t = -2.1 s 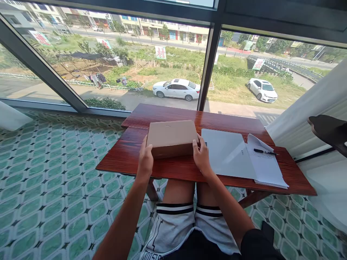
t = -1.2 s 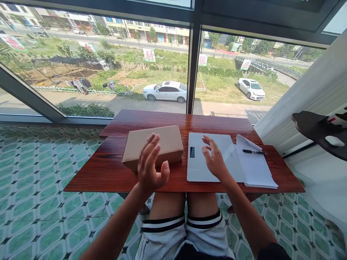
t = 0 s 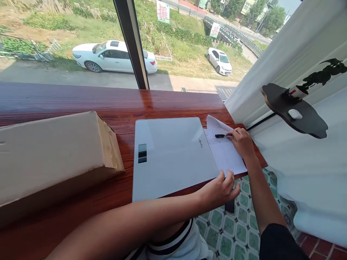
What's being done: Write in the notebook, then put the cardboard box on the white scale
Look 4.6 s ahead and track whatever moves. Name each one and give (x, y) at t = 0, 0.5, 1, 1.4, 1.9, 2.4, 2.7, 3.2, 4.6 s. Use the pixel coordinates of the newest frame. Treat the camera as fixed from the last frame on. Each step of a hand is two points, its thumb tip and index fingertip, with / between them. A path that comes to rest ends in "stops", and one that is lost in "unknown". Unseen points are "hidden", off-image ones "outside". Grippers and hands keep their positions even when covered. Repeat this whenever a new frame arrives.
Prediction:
black pen: (226, 136) (255, 139) (256, 139) (254, 138) (252, 138) (252, 138) (252, 138) (251, 138) (229, 132)
right hand: (228, 136)/(228, 134) (250, 133)/(254, 138) (241, 132)/(241, 139) (238, 133)/(240, 140) (237, 133)/(239, 140) (239, 133)/(240, 140) (238, 133)/(240, 140) (238, 133)/(239, 139) (232, 134)/(232, 131)

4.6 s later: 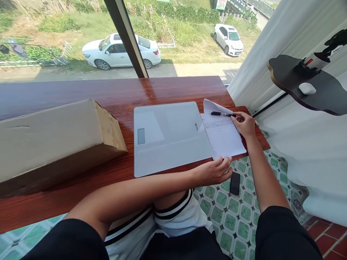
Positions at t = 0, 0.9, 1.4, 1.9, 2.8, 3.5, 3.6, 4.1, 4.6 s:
brown cardboard box: (60, 147) (60, 147) (60, 147) (60, 147) (60, 147) (56, 147) (57, 147) (55, 147) (44, 139)
left hand: (224, 173)/(231, 168) (131, 178)/(140, 175) (102, 183)/(100, 190) (95, 191)/(90, 200) outside outside outside outside outside
right hand: (232, 118)/(232, 114) (239, 114)/(237, 114) (242, 113)/(237, 117) (259, 105)/(239, 113) (104, 135)/(126, 115) (99, 141)/(116, 122) (100, 141)/(116, 121) (102, 140)/(114, 121) (111, 134)/(119, 113)

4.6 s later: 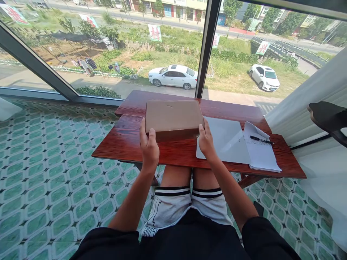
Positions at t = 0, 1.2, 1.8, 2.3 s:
brown cardboard box: (173, 119) (228, 120) (232, 127) (231, 129)
left hand: (151, 129)/(144, 118) (208, 126)/(201, 114) (213, 132)/(208, 120) unknown
right hand: (201, 125)/(202, 116) (253, 131)/(250, 123) (257, 136)/(253, 129) (259, 137)/(254, 130)

